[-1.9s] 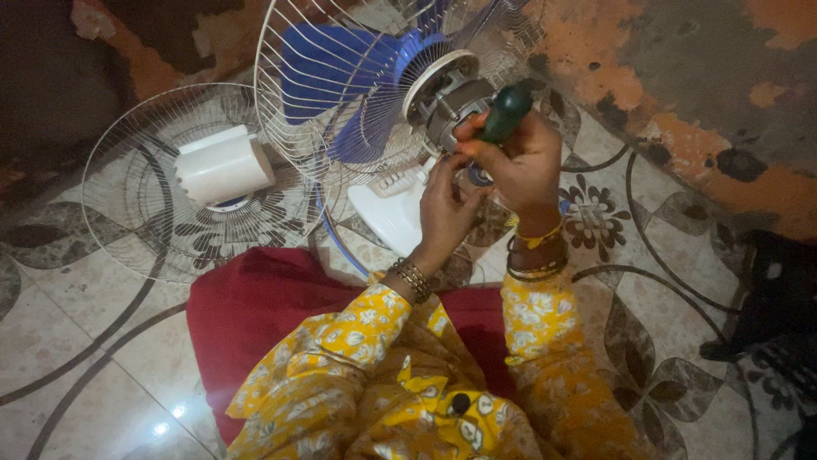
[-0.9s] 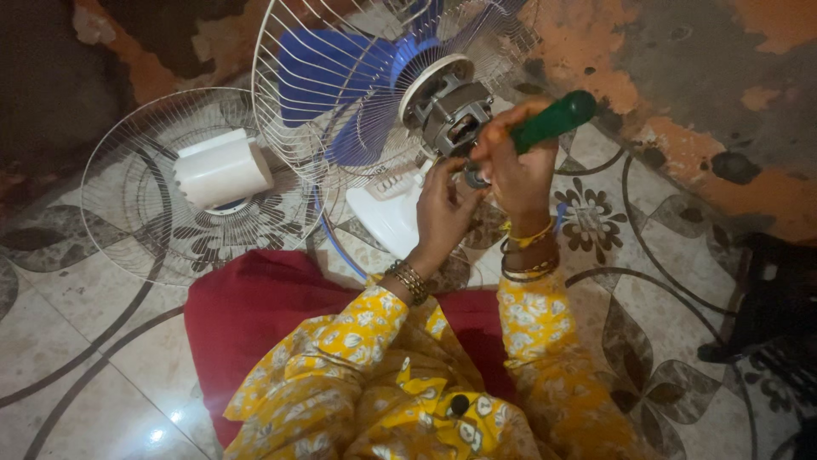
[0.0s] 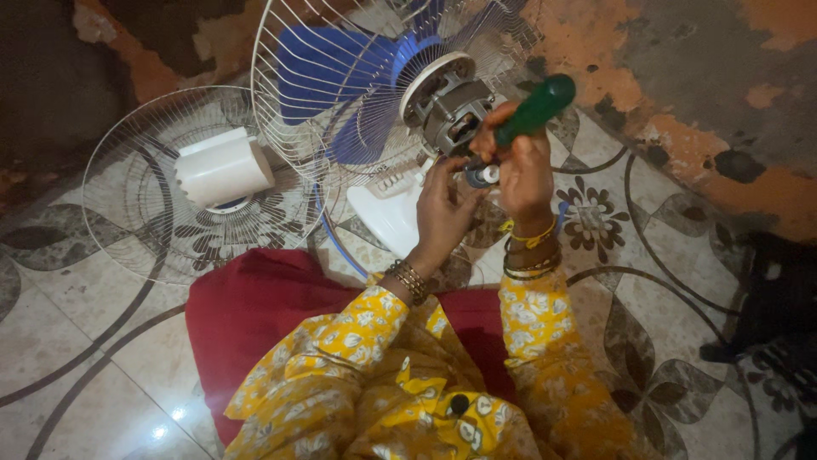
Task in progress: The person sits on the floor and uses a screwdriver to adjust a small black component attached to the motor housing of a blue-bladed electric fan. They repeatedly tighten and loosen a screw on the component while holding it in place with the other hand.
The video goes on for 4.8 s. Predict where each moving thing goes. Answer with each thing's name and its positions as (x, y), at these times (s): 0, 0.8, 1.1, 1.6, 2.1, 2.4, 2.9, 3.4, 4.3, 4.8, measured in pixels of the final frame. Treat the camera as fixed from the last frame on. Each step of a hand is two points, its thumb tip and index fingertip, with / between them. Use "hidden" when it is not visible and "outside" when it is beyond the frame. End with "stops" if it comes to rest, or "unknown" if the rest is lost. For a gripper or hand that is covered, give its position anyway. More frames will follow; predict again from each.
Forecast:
green-handled screwdriver: (508, 132) (502, 132) (482, 147) (496, 147) (516, 133) (503, 134) (535, 138) (528, 139) (501, 134) (544, 140)
right hand: (526, 141)/(498, 121) (524, 139)/(483, 121) (459, 175)/(466, 140) (459, 154)/(498, 127) (547, 125)/(501, 114) (487, 149)/(495, 129) (568, 143)/(523, 121) (512, 147)/(509, 137) (484, 154)/(499, 119) (511, 118)/(545, 105)

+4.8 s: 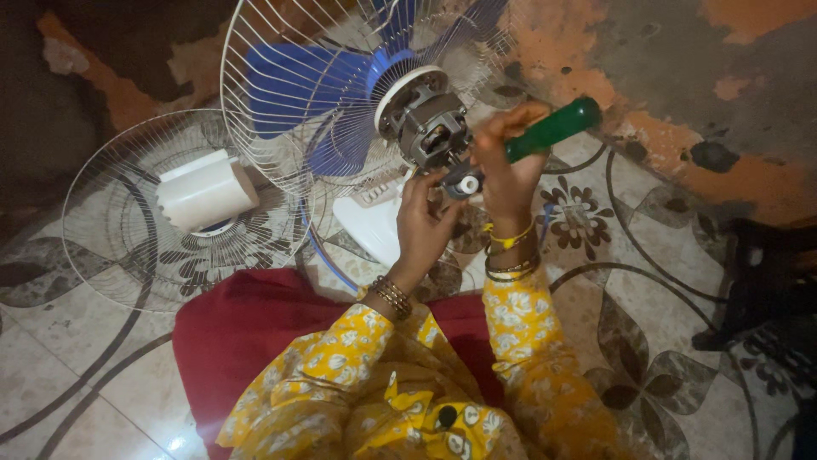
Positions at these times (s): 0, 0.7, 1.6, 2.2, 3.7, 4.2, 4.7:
green-handled screwdriver: (514, 149) (534, 191) (541, 200) (556, 197) (481, 201) (474, 194) (475, 219)
left hand: (461, 203)/(442, 174) (459, 202)/(437, 172) (447, 195)/(429, 164) (441, 188)/(428, 163) (424, 179)/(424, 189) (412, 175)/(421, 182) (432, 198)/(441, 189)
right hand: (480, 130)/(512, 115) (571, 180)/(535, 179) (571, 200)/(549, 177) (540, 198)/(564, 180) (511, 208)/(509, 185) (512, 198)/(508, 184) (487, 242)/(497, 222)

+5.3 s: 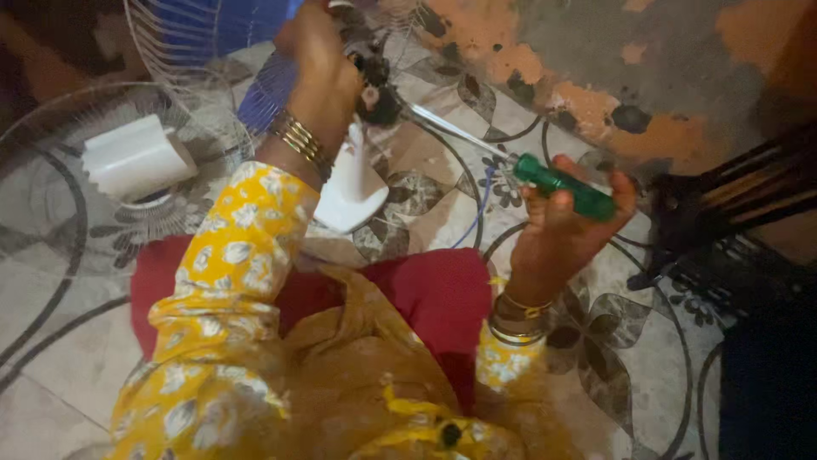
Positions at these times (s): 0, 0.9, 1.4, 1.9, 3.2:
green-handled screwdriver: (526, 167) (388, 46) (398, 25) (409, 22) outside
blue-bladed table fan: (334, 38) (370, 59) (376, 62) (383, 59) (384, 52)
left hand: (330, 17)/(343, 15) (412, 136)/(390, 109) (399, 136)/(378, 107) (396, 135)/(378, 95) (398, 130)/(378, 91)
right hand: (563, 194)/(616, 174) (392, 28)/outside (408, 12)/outside outside outside

